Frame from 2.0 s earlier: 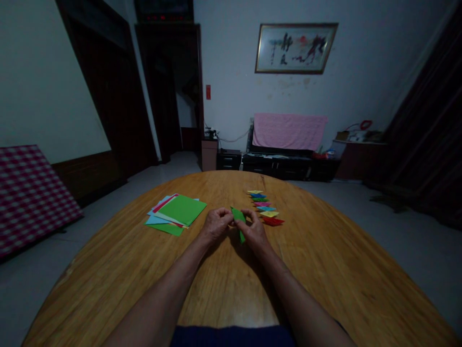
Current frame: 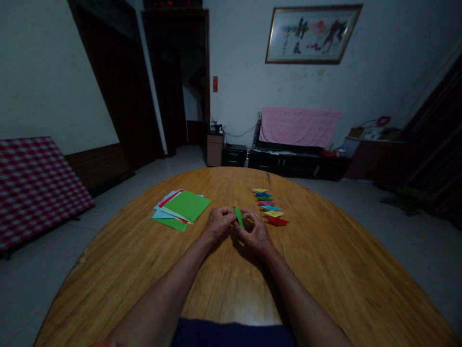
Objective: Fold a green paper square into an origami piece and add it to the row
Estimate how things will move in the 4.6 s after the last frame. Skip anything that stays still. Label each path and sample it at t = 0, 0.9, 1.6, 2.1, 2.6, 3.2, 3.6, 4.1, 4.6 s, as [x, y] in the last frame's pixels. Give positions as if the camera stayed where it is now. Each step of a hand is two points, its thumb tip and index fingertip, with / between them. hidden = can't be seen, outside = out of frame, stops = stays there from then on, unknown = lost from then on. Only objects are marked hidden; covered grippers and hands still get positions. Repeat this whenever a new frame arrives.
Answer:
folded green origami paper: [239, 217] [238, 220] [238, 219] [237, 218] [237, 220] [235, 221] [237, 234] [240, 234] [236, 230]
left hand: [236, 217]/[235, 220] [236, 221]/[235, 222] [238, 219]/[235, 221] [236, 221]/[236, 218] [237, 223]/[237, 208] [234, 223]/[236, 209] [232, 229]/[241, 212] [232, 230]/[238, 216] [227, 227]/[233, 225]
right hand: [237, 224]/[241, 222] [235, 228]/[240, 225] [236, 227]/[239, 223] [234, 228]/[240, 224] [235, 228]/[238, 224] [239, 228]/[237, 216] [243, 231]/[236, 224] [246, 233]/[241, 228] [243, 230]/[242, 227]

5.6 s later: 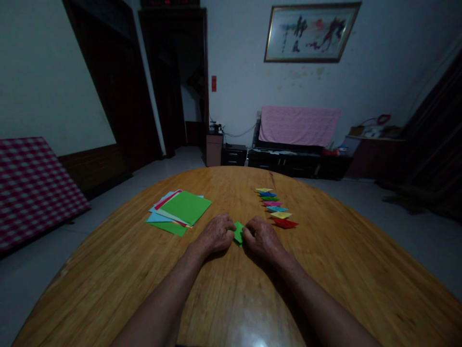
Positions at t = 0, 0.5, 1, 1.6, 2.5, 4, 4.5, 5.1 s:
folded green origami paper: [238, 232] [240, 241] [241, 236] [239, 238] [241, 219] [241, 216] [240, 219] [242, 222]
left hand: [229, 232]/[235, 235] [235, 231]/[234, 232] [237, 222]/[239, 221] [238, 223]/[239, 224] [236, 221]/[238, 224] [239, 213]/[237, 207] [239, 214]/[237, 211] [243, 218]/[239, 217]
right hand: [247, 229]/[247, 235] [245, 231]/[244, 232] [244, 224]/[244, 228] [241, 224]/[240, 228] [248, 218]/[245, 215] [251, 214]/[246, 214] [249, 215]/[245, 215] [249, 217]/[245, 218]

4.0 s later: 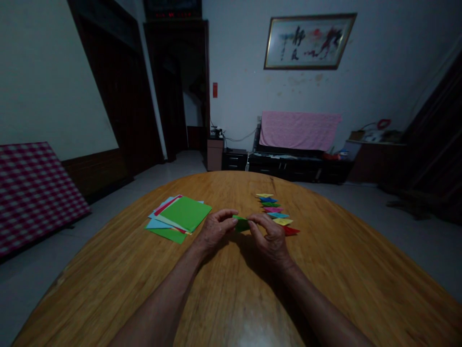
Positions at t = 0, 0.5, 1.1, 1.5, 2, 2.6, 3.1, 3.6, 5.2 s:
folded green origami paper: [241, 224] [240, 226] [242, 229] [241, 231] [243, 238] [238, 224] [242, 225] [240, 224] [238, 229]
left hand: [239, 220]/[237, 214] [239, 221]/[237, 218] [243, 226]/[239, 225] [243, 227]/[239, 226] [243, 231]/[241, 230] [234, 221]/[232, 223] [237, 222]/[234, 224] [236, 223]/[232, 223] [240, 223]/[240, 226]
right hand: [251, 222]/[246, 222] [250, 222]/[245, 223] [249, 224]/[245, 225] [248, 225]/[245, 226] [246, 224]/[243, 224] [246, 221]/[241, 227] [248, 221]/[245, 227] [243, 229]/[241, 222] [243, 231]/[236, 226]

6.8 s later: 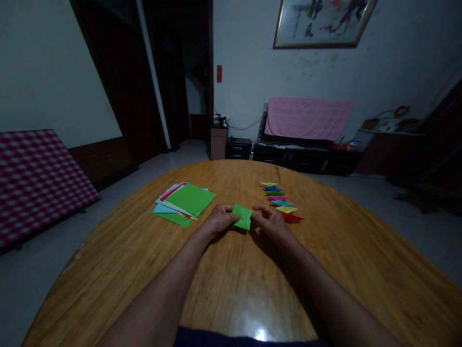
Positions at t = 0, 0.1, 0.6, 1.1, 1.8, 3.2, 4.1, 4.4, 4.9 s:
right hand: [253, 213]/[252, 208] [251, 217]/[251, 211] [251, 220]/[249, 222] [245, 226]/[240, 227] [242, 227]/[239, 221] [249, 222]/[245, 216] stops

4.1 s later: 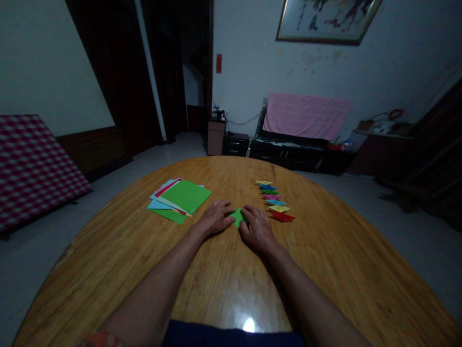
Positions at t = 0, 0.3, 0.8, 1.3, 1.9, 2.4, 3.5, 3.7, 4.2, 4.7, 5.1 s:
right hand: [243, 220]/[240, 211] [243, 220]/[239, 211] [243, 221]/[240, 211] [243, 220]/[240, 210] [243, 221]/[241, 210] [243, 221]/[240, 211] [247, 217]/[241, 215] [245, 220]/[235, 215] [240, 220]/[234, 217] [241, 221]/[238, 207] [242, 221]/[241, 201]

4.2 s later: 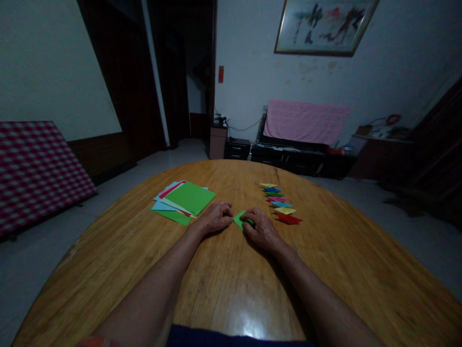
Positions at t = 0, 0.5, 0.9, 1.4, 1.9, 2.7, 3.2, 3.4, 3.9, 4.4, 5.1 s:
folded green origami paper: [241, 220] [243, 220] [246, 220] [246, 216] [248, 214] [252, 213] [248, 213] [247, 215] [247, 206] [248, 207] [244, 218]
left hand: [230, 219]/[232, 218] [236, 219]/[234, 219] [235, 219]/[235, 218] [237, 214]/[237, 216] [243, 210]/[242, 211] [245, 211]/[245, 213] [242, 207]/[239, 213] [238, 203]/[239, 212] [237, 205]/[239, 211] [237, 201]/[238, 207] [233, 215]/[237, 208]
right hand: [246, 223]/[239, 220] [246, 224]/[243, 210] [247, 224]/[246, 203] [246, 220]/[253, 197] [246, 219]/[251, 198] [249, 216]/[252, 199] [248, 218]/[251, 199] [249, 219]/[249, 201] [252, 210]/[246, 208] [249, 214]/[248, 212] [253, 217]/[249, 211]

